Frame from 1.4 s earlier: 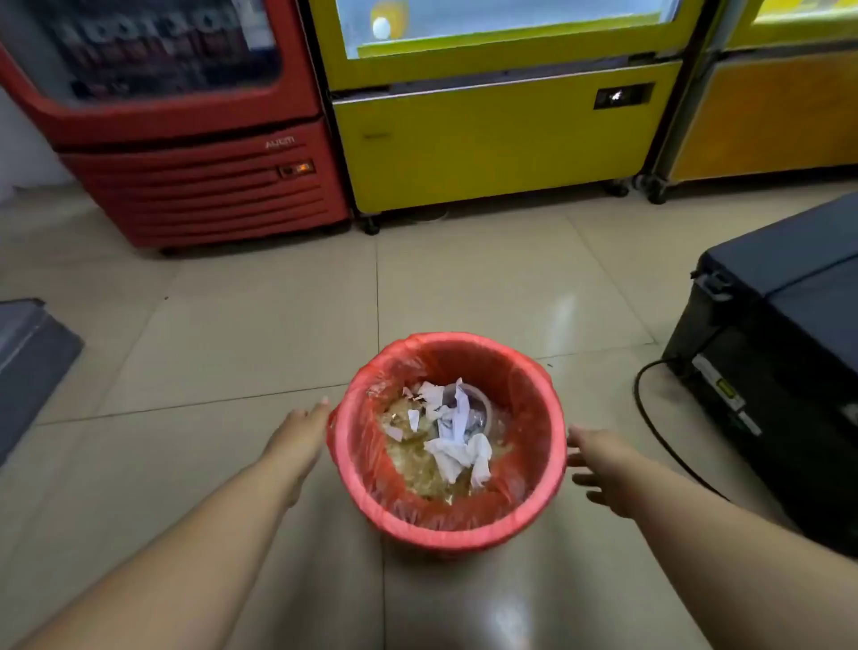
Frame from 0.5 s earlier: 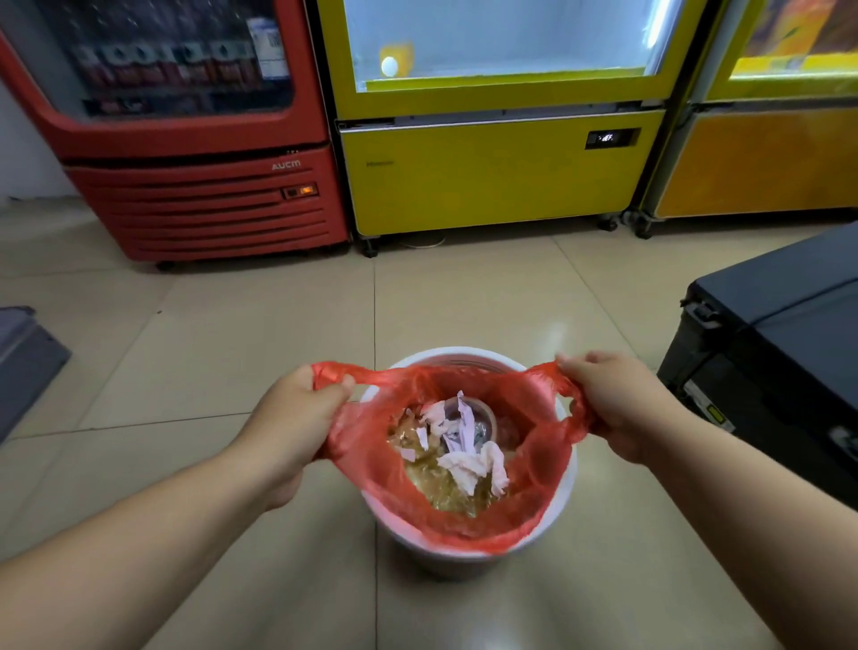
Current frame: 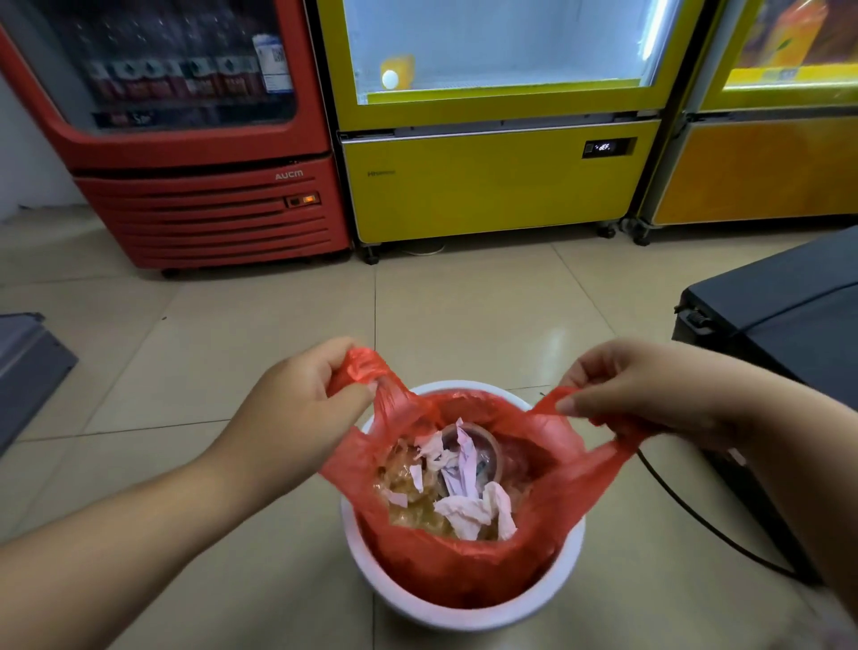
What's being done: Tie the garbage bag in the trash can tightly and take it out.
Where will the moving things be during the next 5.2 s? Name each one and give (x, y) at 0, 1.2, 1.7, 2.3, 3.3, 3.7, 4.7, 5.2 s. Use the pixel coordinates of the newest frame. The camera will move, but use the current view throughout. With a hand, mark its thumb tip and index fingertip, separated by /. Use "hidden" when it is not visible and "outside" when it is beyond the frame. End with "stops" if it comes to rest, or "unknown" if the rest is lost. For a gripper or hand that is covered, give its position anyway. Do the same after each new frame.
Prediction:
filled red garbage bag: (459, 496) (462, 491) (460, 504) (457, 509) (459, 516) (464, 512) stops
left hand: (371, 380)/(374, 391) (473, 372)/(491, 380) (452, 403)/(446, 429) (427, 416)/(419, 423) (460, 418)/(450, 403) (412, 370)/(421, 413) (518, 468)/(535, 465) (478, 420)/(485, 439)
right hand: (553, 416)/(560, 421) (476, 385)/(464, 370) (485, 420)/(480, 415) (537, 427)/(560, 444) (500, 455)/(501, 456) (511, 450)/(549, 473) (530, 375)/(533, 386) (468, 415)/(487, 411)

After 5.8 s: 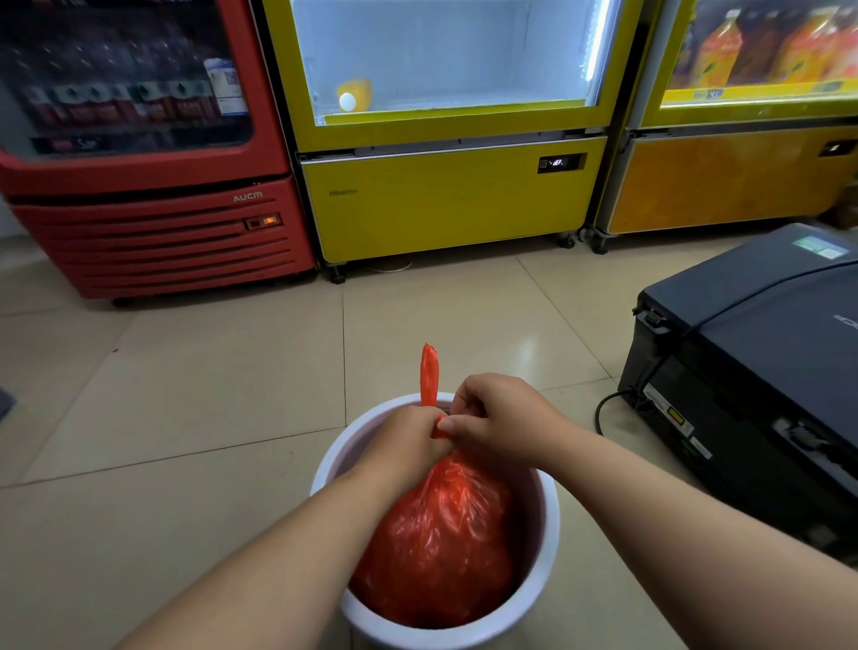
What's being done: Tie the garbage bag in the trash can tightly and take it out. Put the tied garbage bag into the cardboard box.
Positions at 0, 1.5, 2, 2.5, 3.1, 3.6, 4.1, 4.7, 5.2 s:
filled red garbage bag: (438, 536) (440, 534) (431, 531) (432, 528) (430, 535) (429, 537) (618, 390) hidden hidden
left hand: (455, 432)/(455, 448) (436, 446)/(429, 473) (427, 450)/(423, 477) (384, 450)/(380, 459) (347, 413)/(321, 380) (306, 444)/(310, 460) outside unknown
right hand: (436, 417)/(451, 412) (447, 449)/(440, 448) (437, 456)/(443, 457) (442, 493)/(454, 470) (437, 469)/(430, 466) (456, 428)/(446, 431) unknown

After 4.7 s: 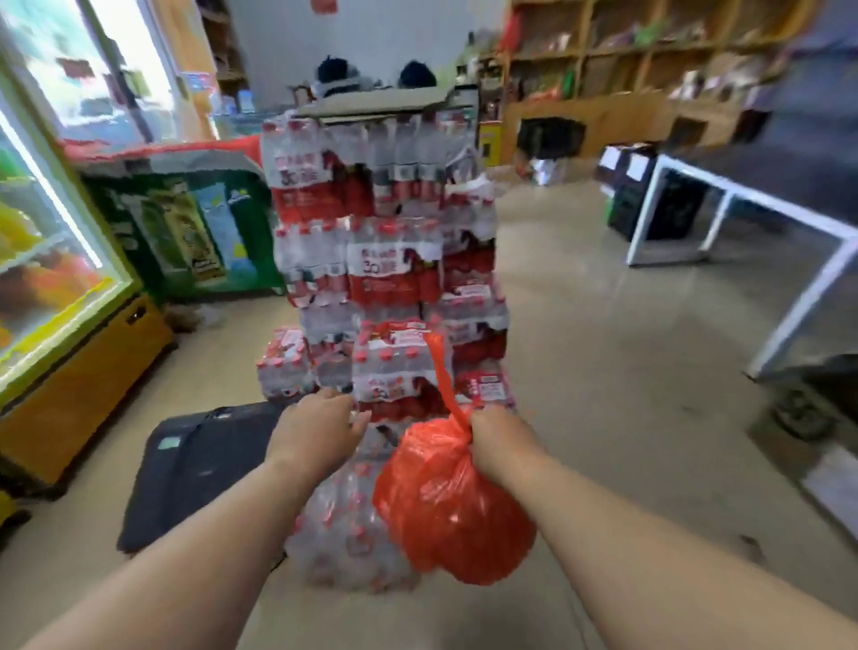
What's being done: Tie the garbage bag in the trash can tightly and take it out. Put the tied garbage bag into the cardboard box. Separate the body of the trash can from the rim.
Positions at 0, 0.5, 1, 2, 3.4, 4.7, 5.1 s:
filled red garbage bag: (450, 500) outside outside outside outside hidden hidden
left hand: (368, 406)/(352, 409) outside outside outside outside unknown
right hand: (474, 425)/(464, 418) outside outside outside outside unknown

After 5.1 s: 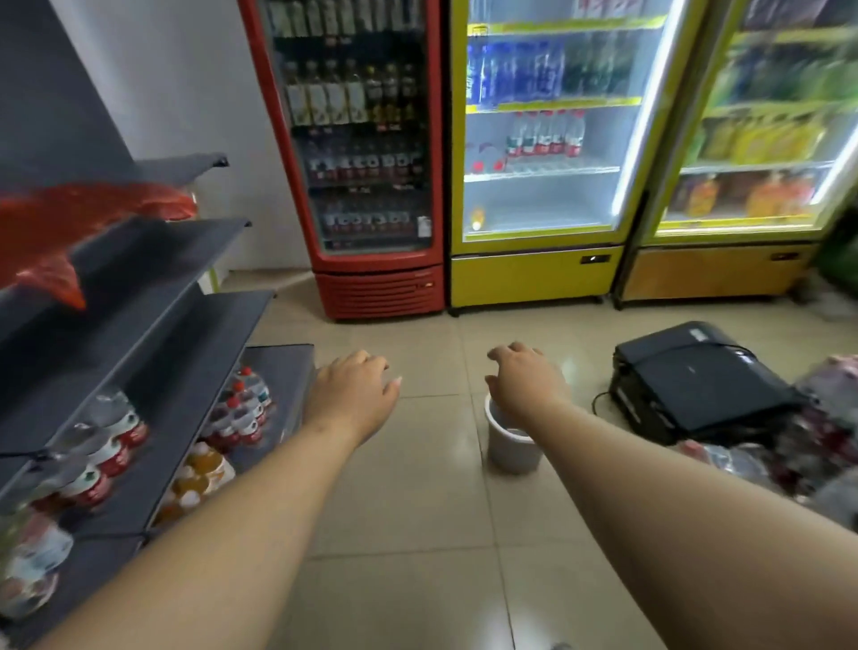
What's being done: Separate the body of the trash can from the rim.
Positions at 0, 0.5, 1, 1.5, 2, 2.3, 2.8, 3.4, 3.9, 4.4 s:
gray trash can body: (513, 437) (513, 437) (513, 437) (513, 437) (518, 417) (493, 419) stops
white trash can rim ring: (516, 418) (516, 418) (516, 418) (516, 418) (520, 412) (496, 414) (498, 407) (522, 379) (565, 405) (558, 433)
left hand: (397, 375)/(383, 364) (511, 306)/(499, 304) (508, 319)/(499, 320) (503, 381)/(496, 378) (483, 405)/(477, 404) (453, 410)/(454, 412) (451, 405)/(455, 407) (480, 367)/(481, 381) (528, 378)/(520, 374) (523, 387)/(515, 383)
right hand: (488, 370)/(490, 350) (582, 305)/(580, 295) (568, 323)/(564, 318) (558, 383)/(558, 380) (552, 399)/(550, 399) (527, 398)/(524, 399) (527, 393)/(527, 393) (549, 375)/(552, 380) (590, 413)/(596, 418) (585, 440)/(587, 442)

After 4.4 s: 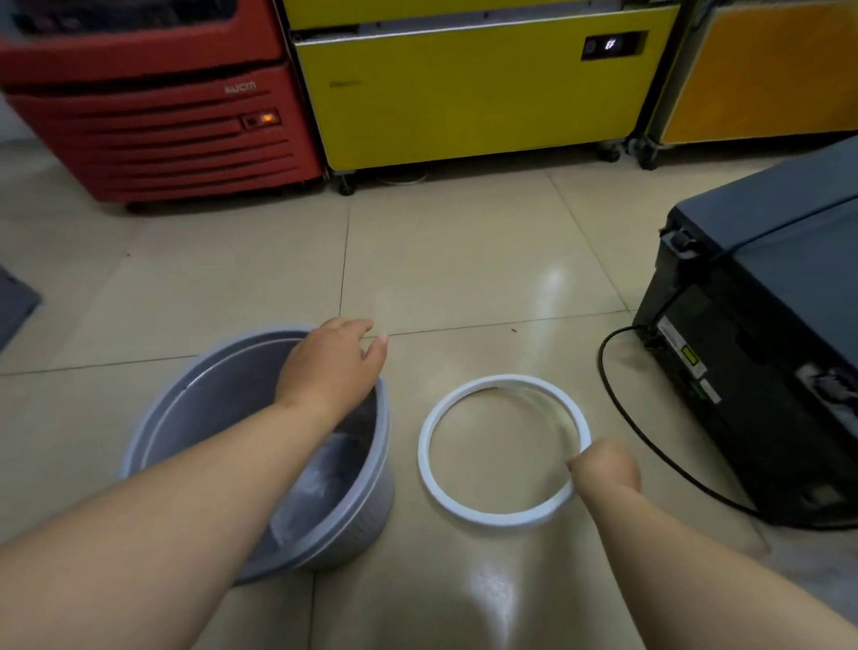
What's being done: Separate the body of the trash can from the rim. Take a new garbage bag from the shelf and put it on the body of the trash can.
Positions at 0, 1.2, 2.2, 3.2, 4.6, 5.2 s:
left hand: (381, 334)/(369, 321) (250, 270)/(241, 262) unknown
right hand: (577, 463)/(583, 466) (381, 289)/(396, 254) unknown

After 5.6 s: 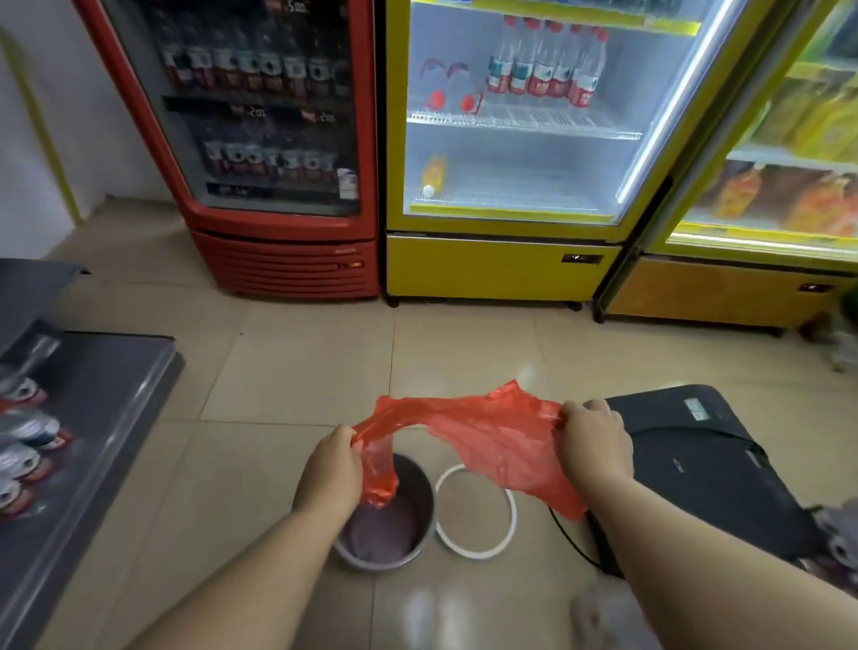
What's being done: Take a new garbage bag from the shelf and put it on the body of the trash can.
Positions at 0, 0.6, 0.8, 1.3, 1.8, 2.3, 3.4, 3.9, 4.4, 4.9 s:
empty red garbage bag: (476, 432) (397, 484) (391, 504) (372, 502) (376, 501) (378, 511) (384, 485) (392, 504) (380, 486) (381, 489)
left hand: (352, 433)/(356, 441) (355, 507)/(361, 511) (357, 523)/(363, 528) (323, 511)/(318, 516) (325, 511)/(330, 483) (323, 504)/(335, 502) (334, 468)/(341, 468) (332, 500)/(348, 502) (333, 462)/(348, 458) (330, 452)/(343, 453)
right hand: (576, 422)/(563, 419) (441, 481)/(437, 481) (424, 496)/(417, 499) (401, 500)/(405, 468) (407, 490)/(416, 469) (413, 499)/(413, 496) (440, 459)/(426, 464) (431, 488)/(422, 476) (427, 457)/(419, 448) (438, 460)/(425, 453)

